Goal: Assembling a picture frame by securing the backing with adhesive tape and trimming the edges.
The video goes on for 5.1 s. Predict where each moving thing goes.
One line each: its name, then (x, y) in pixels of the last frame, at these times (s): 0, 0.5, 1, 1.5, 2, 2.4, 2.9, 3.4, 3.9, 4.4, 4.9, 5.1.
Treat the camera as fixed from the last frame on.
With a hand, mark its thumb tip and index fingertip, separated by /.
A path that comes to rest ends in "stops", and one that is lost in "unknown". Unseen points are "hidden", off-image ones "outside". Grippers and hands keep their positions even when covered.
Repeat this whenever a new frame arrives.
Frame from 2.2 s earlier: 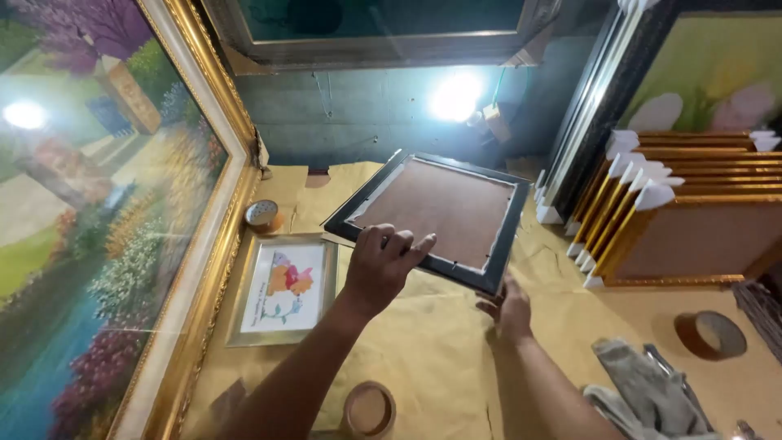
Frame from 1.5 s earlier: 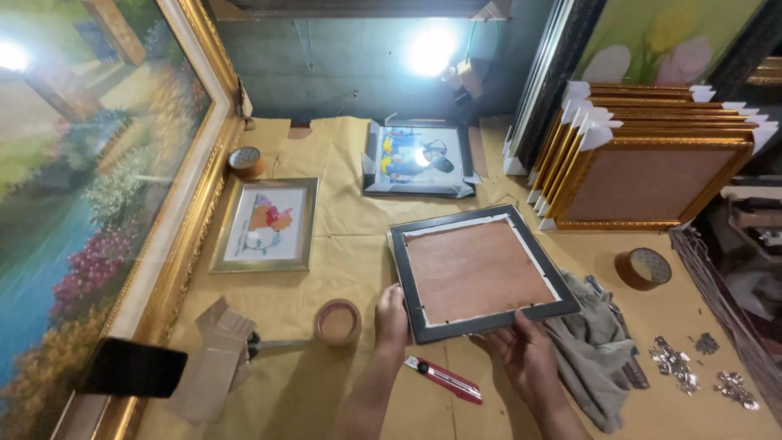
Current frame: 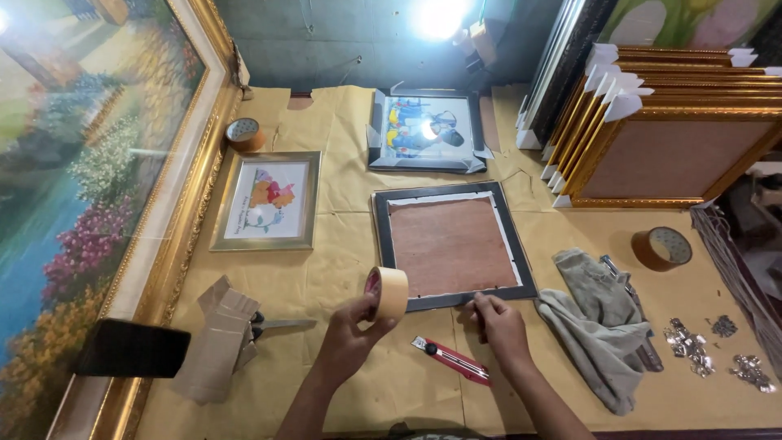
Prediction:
tan tape roll with red core: (386, 293) (420, 303) (425, 309) stops
left hand: (395, 320)/(384, 319) (433, 332)/(419, 332) (436, 337)/(413, 337) (437, 335)/(419, 336) (439, 338)/(426, 338) (443, 338)/(427, 340) (437, 341)/(421, 343) (437, 340)/(420, 340) (440, 339)/(423, 340) (438, 345)/(434, 338) stops
right hand: (478, 293)/(467, 313) (436, 323)/(438, 279) (434, 336)/(440, 290) (441, 333)/(447, 290) (439, 335)/(442, 298) (439, 338)/(444, 299) (439, 339)/(443, 299) (439, 336)/(445, 298) stops

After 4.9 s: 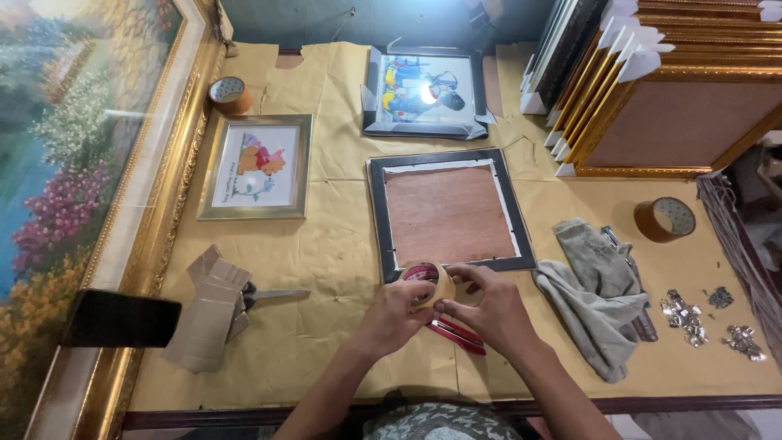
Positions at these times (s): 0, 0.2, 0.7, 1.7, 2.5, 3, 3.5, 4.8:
tan tape roll with red core: (426, 284) (426, 284) (424, 284) (359, 277) (369, 268) hidden hidden hidden
left hand: (434, 312)/(429, 310) (433, 315)/(433, 306) (433, 313)/(430, 306) (388, 266)/(362, 261) (388, 267)/(376, 252) stops
right hand: (439, 305)/(448, 270) (437, 304)/(447, 269) (434, 303)/(446, 269) (527, 251)/(531, 250) (533, 256)/(535, 254) (530, 257)/(535, 254) (530, 257)/(534, 254) (531, 248)/(546, 250)

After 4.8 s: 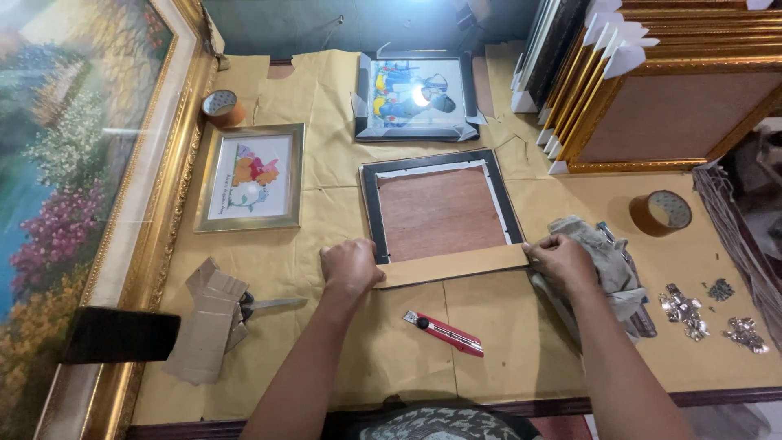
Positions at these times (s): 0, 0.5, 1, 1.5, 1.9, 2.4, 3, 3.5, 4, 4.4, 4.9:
grey cloth rag: (610, 271) (610, 271) (568, 286) (555, 347) (524, 315) (558, 332) (567, 334) (555, 324) (542, 319) (500, 305) (492, 304)
left hand: (381, 276)/(372, 261) (380, 276)/(371, 261) (379, 280)/(368, 262) (377, 275)/(367, 262) (377, 274)/(368, 260) (379, 274)/(369, 260) (373, 272)/(369, 260) (369, 270)/(369, 260) (367, 266)/(368, 259) (371, 260)/(366, 259) (358, 256)/(360, 260)
right hand: (523, 247)/(539, 248) (549, 258)/(561, 250) (594, 265)/(603, 245) (487, 305)/(490, 275) (440, 295)/(430, 277) (508, 277)/(502, 266) (523, 279)/(514, 265) (526, 264)/(516, 253) (471, 284)/(460, 267) (406, 318)/(401, 279) (400, 320)/(390, 291)

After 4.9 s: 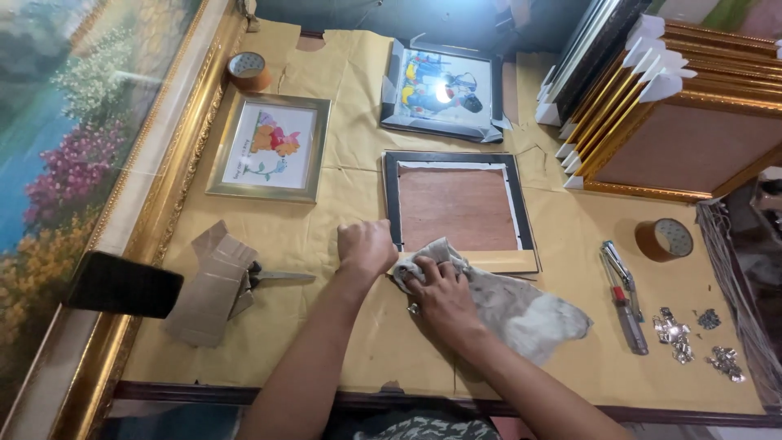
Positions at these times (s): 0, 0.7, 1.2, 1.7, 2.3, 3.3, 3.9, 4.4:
grey cloth rag: (507, 306) (502, 301) (502, 304) (504, 308) (552, 342) (526, 331) (476, 320) (518, 343)
left hand: (380, 241)/(379, 245) (385, 242)/(391, 234) (381, 248)/(389, 241) (385, 251)/(395, 242) (381, 252)/(393, 242) (378, 257)/(390, 243) (381, 253)/(388, 244) (380, 249)/(390, 242)
right hand: (413, 310)/(407, 280) (405, 288)/(403, 276) (396, 287)/(395, 272) (406, 294)/(402, 282) (508, 283)/(499, 267) (428, 312)/(433, 283) (399, 275)/(389, 269) (510, 283)/(503, 262)

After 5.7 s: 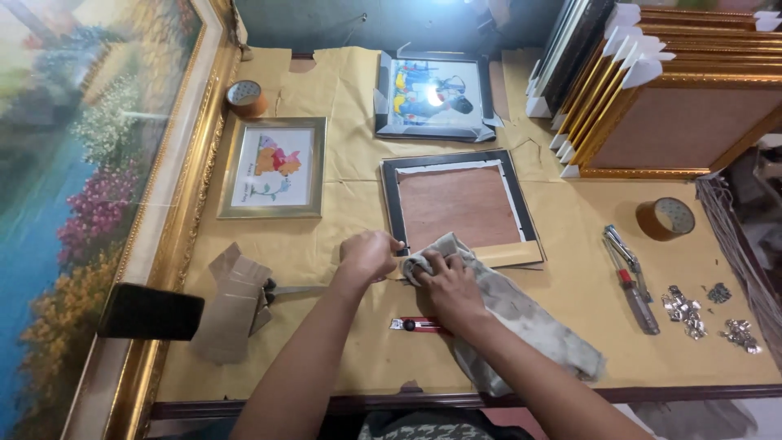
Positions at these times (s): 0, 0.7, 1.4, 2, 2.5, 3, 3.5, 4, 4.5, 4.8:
tan tape roll with red core: hidden hidden hidden hidden hidden hidden hidden hidden (377, 282) (343, 293)
grey cloth rag: (519, 324) (525, 357) (539, 329) stops
red utility knife: (424, 325) (424, 325) (416, 296) (397, 289) (400, 288) (399, 294) (403, 308) (415, 289) (438, 267) (465, 278)
left hand: (386, 261)/(397, 248) (381, 261)/(396, 249) (388, 257)/(398, 239) (391, 250)/(391, 244) (396, 242)/(387, 247) (397, 238)/(386, 248) (396, 240)/(387, 250) (386, 254)/(394, 245) (394, 292)/(393, 270) (373, 307)/(362, 284)
right hand: (425, 284)/(414, 272) (500, 300)/(522, 265) (415, 304)/(428, 300) (395, 274)/(409, 291) (395, 281)/(411, 289) (397, 280)/(411, 299) (397, 298)/(414, 312) (405, 284)/(418, 298) (428, 262)/(438, 270) (456, 268)/(456, 285)

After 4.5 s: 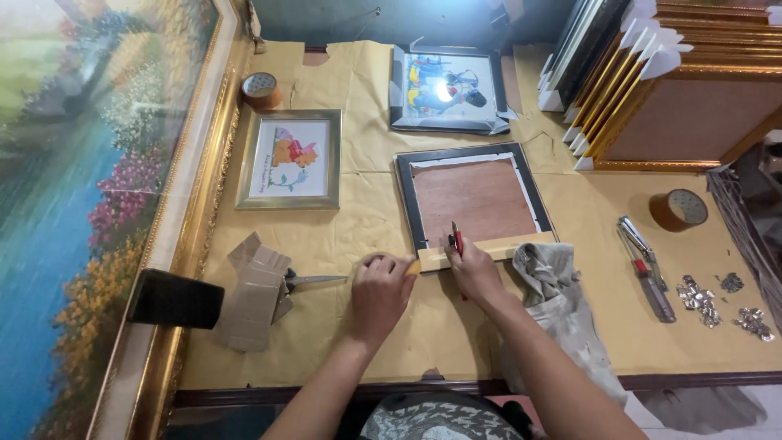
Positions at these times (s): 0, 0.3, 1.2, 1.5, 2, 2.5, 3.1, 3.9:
black picture frame with brown backing: (473, 204) (473, 204) (474, 201) (469, 201) (471, 216) (514, 172) (550, 207) (484, 216)
tan tape roll with red core: (393, 269) (361, 279) (345, 270) stops
grey cloth rag: (562, 312) (562, 312) (628, 315) (622, 312) stops
red utility knife: (459, 251) (488, 260) (585, 269) (586, 291) (586, 291) hidden hidden hidden
left hand: (414, 277)/(413, 255) (394, 291)/(385, 268) (445, 275)/(423, 238) (450, 247)/(417, 222) (432, 240)/(399, 240) (482, 171)/(447, 167) (536, 187)/(510, 141) (441, 224)/(418, 218)
right hand: (446, 248)/(455, 256) (475, 253)/(475, 270) (572, 267)/(593, 253) (548, 213)/(558, 201) (548, 213)/(546, 206) (572, 217)/(567, 219) (571, 238)/(592, 240) (553, 200)/(553, 215)

